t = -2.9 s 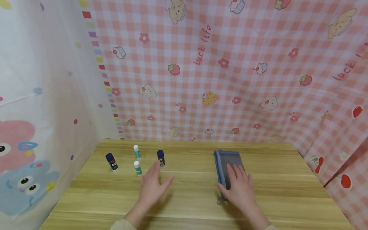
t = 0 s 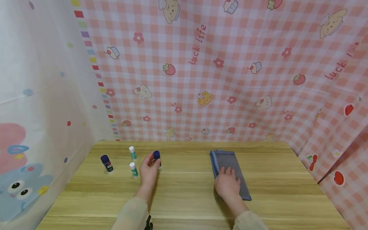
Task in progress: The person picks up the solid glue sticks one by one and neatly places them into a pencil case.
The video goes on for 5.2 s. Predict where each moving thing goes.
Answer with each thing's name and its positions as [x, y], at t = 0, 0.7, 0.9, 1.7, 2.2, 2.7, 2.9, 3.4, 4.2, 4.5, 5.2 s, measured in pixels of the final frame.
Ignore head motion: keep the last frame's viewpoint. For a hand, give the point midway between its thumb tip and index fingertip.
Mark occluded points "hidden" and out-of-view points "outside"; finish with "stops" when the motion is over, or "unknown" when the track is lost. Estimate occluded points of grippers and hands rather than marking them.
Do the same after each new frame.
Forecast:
dark blue glue stick: [158, 159] [159, 160] [161, 161] [177, 166] [188, 170] [198, 174] [201, 175] [206, 174] [211, 175] [212, 174] [229, 166]
left hand: [157, 154] [159, 154] [160, 155] [174, 158] [185, 161] [194, 163] [197, 164] [203, 164] [209, 165] stops

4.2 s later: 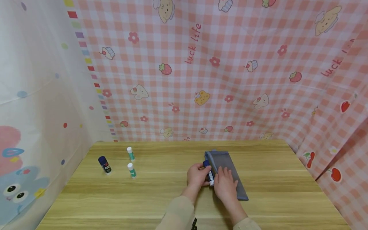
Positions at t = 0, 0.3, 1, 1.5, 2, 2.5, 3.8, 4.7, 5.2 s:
dark blue glue stick: [209, 174] [210, 174] [227, 164] stops
left hand: [207, 164] [208, 164] [208, 165] [206, 164] [203, 164] [196, 161] [164, 154] [145, 154] [132, 157]

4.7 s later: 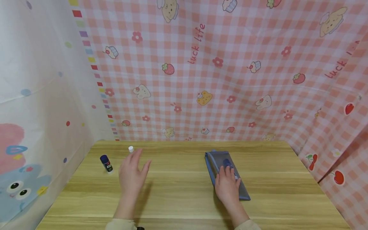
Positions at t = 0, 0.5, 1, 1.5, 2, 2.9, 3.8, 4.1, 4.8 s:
left hand: [147, 153] [134, 157] [121, 159] [111, 159] [106, 160] stops

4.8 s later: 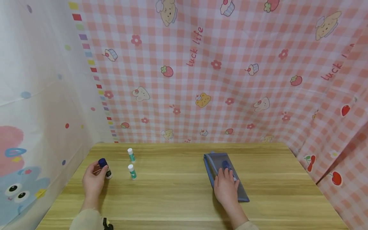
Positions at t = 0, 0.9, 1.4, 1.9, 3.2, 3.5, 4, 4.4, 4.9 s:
dark blue glue stick: [105, 169] [105, 171] [103, 168] [110, 164] [142, 166] [153, 168] [166, 169] [177, 170] [188, 174]
left hand: [106, 162] [105, 163] [104, 161] [111, 157] [143, 158] [153, 159] [166, 160] [175, 160] [186, 164]

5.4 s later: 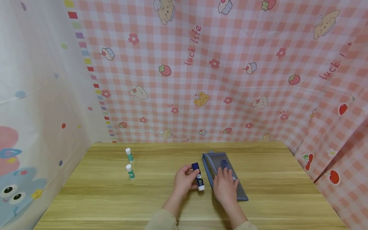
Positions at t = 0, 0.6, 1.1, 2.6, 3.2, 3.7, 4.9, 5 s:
dark blue glue stick: [198, 177] [204, 175] [207, 175] [212, 173] stops
left hand: [196, 166] [202, 165] [204, 165] [207, 165] [203, 165] [198, 165] [174, 160] [173, 159]

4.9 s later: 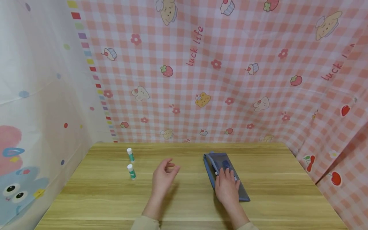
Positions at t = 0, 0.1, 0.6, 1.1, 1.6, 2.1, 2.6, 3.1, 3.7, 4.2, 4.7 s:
left hand: [175, 161] [174, 160] [169, 157] [161, 157] [147, 158] [136, 159] [130, 161] [131, 163] [134, 165] stops

